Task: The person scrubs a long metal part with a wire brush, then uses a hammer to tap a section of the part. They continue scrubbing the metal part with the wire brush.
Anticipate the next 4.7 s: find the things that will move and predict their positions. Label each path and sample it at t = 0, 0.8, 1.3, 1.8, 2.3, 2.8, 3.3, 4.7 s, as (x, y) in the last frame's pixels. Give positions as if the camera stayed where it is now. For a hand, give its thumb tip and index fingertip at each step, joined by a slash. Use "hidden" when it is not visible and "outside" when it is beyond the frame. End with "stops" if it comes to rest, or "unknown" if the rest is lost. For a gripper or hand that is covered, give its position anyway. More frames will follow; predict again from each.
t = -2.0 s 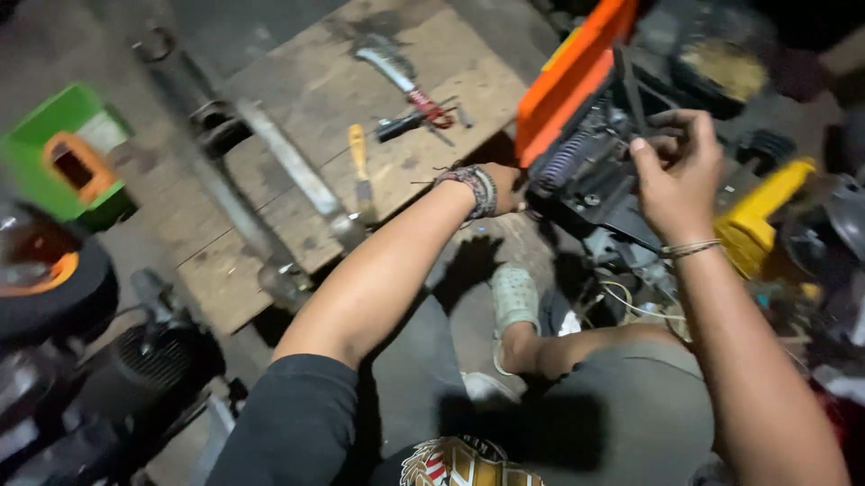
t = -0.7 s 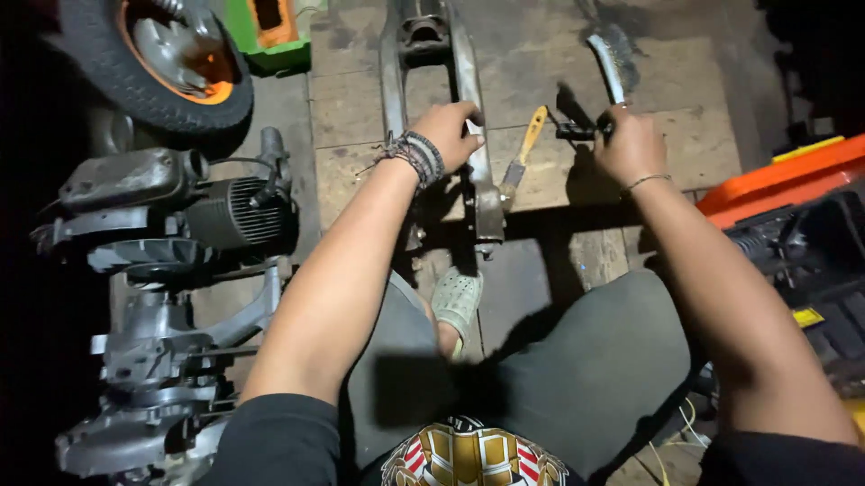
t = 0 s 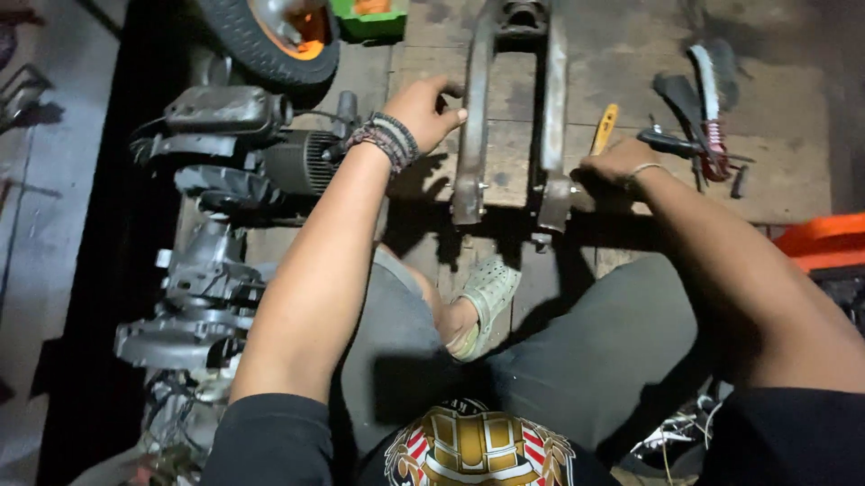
yellow-handled brush: (600, 143) (575, 184) (517, 262) (516, 255) (514, 271) (516, 282) (537, 286) (595, 278)
left hand: (466, 110)/(463, 91) (467, 162)/(464, 133) (456, 178)/(455, 169) (473, 188)/(468, 163) (481, 192)/(478, 160) (520, 220)/(558, 185) (509, 229)/(549, 194) (498, 233)/(508, 216)
right hand: (579, 163)/(611, 157) (532, 186)/(532, 173) (491, 238)/(517, 241) (501, 236)/(505, 226) (506, 252)/(505, 244) (521, 257)/(517, 252) (527, 256)/(520, 253) (583, 254)/(577, 252)

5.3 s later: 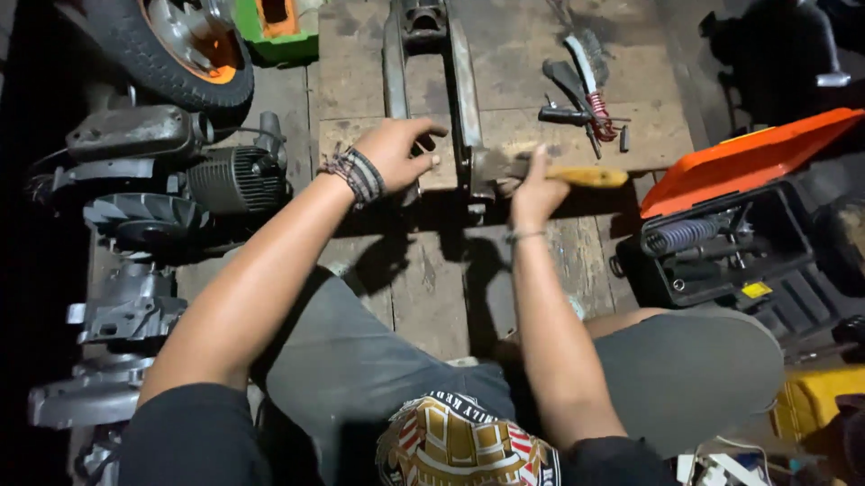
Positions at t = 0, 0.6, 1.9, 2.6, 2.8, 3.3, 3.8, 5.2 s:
yellow-handled brush: (557, 174) (560, 183) hidden (342, 119) (334, 136) (417, 87) (436, 82) (453, 3)
left hand: (437, 156)/(441, 134) (487, 162)/(492, 142) (376, 187)/(371, 167) (322, 166)/(316, 159) (316, 169)/(308, 166) (358, 138)/(354, 138) (380, 119)/(380, 108) (403, 111)/(387, 78)
right hand: (540, 151)/(533, 162) (550, 165)/(548, 174) (398, 132)/(399, 140) (357, 153)/(368, 139) (350, 141)/(347, 135) (408, 105)/(402, 101) (415, 115)/(414, 109) (441, 4)/(441, 4)

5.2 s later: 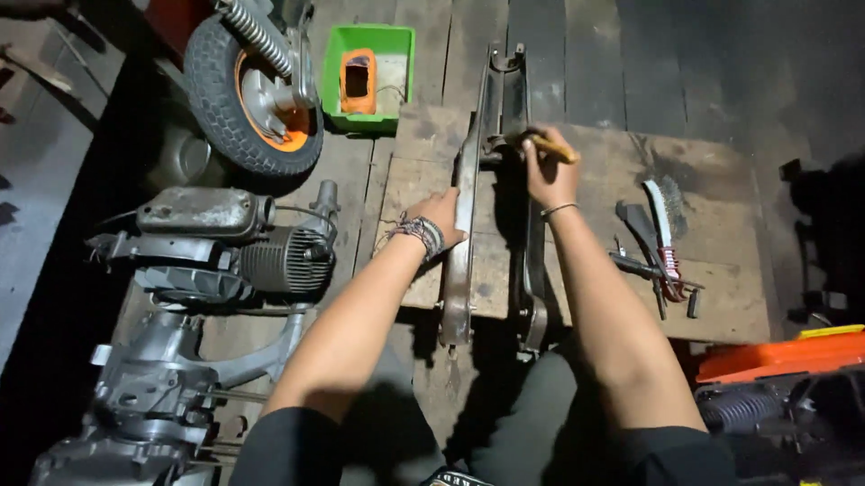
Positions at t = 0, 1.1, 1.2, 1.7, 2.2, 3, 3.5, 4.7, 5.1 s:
yellow-handled brush: (539, 143) (533, 140) (533, 152) (532, 145) (572, 156) (600, 225) (628, 242) (611, 265) (611, 233)
left hand: (465, 232)/(455, 192) (465, 234)/(454, 196) (464, 234)/(454, 196) (465, 234)/(454, 196) (480, 218)/(470, 187) (487, 234)/(487, 195) (482, 250)/(482, 217) (506, 283)/(504, 249) (524, 265)/(526, 238)
right hand: (527, 142)/(527, 142) (518, 140)/(517, 125) (524, 147)/(528, 140) (514, 153)/(527, 166) (550, 153)/(565, 144) (569, 237)/(571, 233) (594, 253)/(593, 252) (570, 288)/(570, 277) (579, 237)/(588, 231)

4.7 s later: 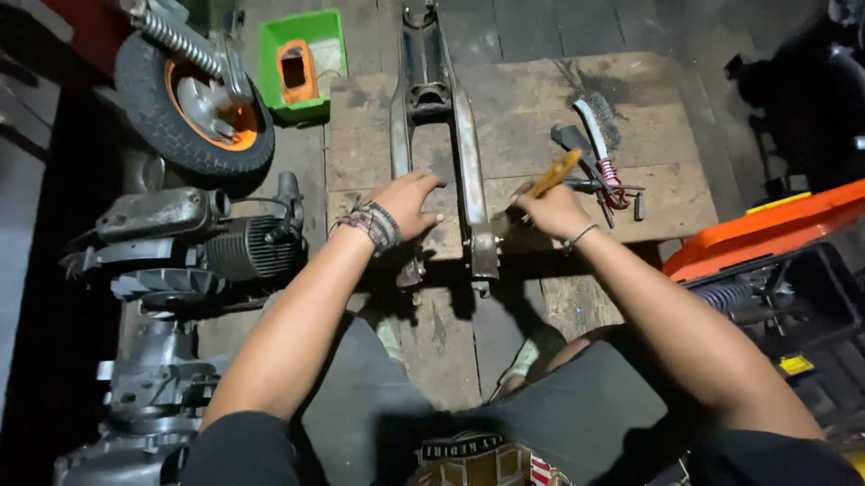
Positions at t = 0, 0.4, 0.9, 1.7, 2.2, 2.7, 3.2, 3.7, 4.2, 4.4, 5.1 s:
yellow-handled brush: (543, 184) (541, 154) (527, 96) (507, 73) (525, 101) (524, 139) (529, 172) (533, 172) (436, 148) (365, 152) (345, 199)
left hand: (442, 217)/(436, 187) (455, 197)/(457, 173) (431, 173)/(427, 152) (407, 163)/(408, 146) (409, 161)/(409, 145) (430, 161)/(430, 145) (441, 158)/(438, 144) (411, 140)/(407, 125) (416, 185)/(412, 161) (390, 175)/(374, 166) (367, 211)/(360, 209)
right hand: (509, 213)/(511, 204) (512, 165)/(522, 159) (496, 98)/(516, 97) (475, 70)/(499, 73) (502, 98)/(513, 100) (496, 139)/(509, 141) (498, 184)/(501, 179) (507, 194)/(517, 192) (415, 168)/(427, 151) (390, 175)/(386, 142) (458, 177)/(459, 153)

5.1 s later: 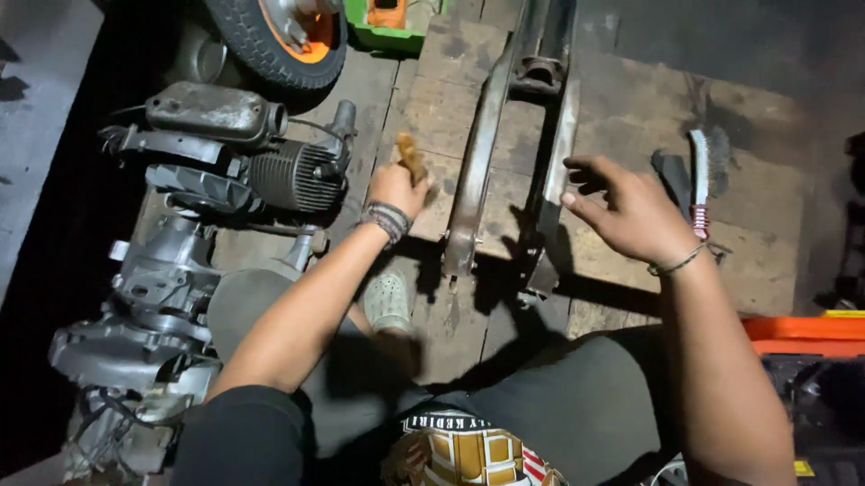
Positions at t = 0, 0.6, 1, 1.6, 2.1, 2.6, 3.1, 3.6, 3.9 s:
yellow-handled brush: (412, 163) (438, 143) (427, 109) (469, 40) (535, 10) (528, 23) (557, 121) (590, 92) (610, 98)
left hand: (432, 184)/(423, 179) (460, 158)/(449, 153) (452, 118)/(435, 119) (494, 38)/(472, 33) (542, 29)/(535, 32) (527, 63)/(520, 61) (535, 118)/(540, 96) (520, 165)/(513, 116) (502, 158)/(496, 124)
right hand: (564, 196)/(569, 165) (546, 198)/(549, 179) (552, 194)/(552, 180) (564, 179)/(560, 171) (555, 174)/(574, 153) (554, 184)/(570, 160) (545, 130)/(560, 86) (580, 96)/(596, 93) (596, 92)/(602, 85)

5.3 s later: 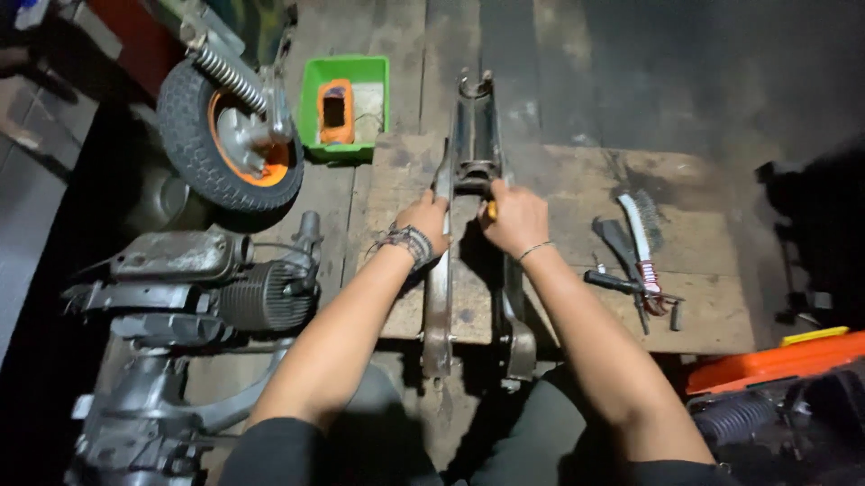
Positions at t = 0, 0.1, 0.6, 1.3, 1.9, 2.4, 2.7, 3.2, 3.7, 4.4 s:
yellow-handled brush: (491, 205) (483, 209) (489, 202) (491, 204) (497, 205) (488, 204) (482, 229) (500, 240) (505, 251) (574, 238)
left hand: (453, 235)/(442, 211) (456, 233)/(442, 209) (451, 234)/(441, 208) (452, 237)/(442, 210) (452, 237)/(442, 211) (453, 238)/(441, 211) (454, 236)/(443, 210) (440, 227)/(432, 205) (434, 247)/(425, 228) (437, 246)/(429, 222)
right hand: (484, 214)/(493, 204) (481, 221)/(485, 206) (484, 214)/(490, 198) (482, 208)/(491, 204) (484, 202)/(492, 200) (469, 211)/(467, 210) (469, 228)/(471, 231) (482, 246)/(480, 243) (483, 261)/(481, 254) (550, 240)/(554, 244)

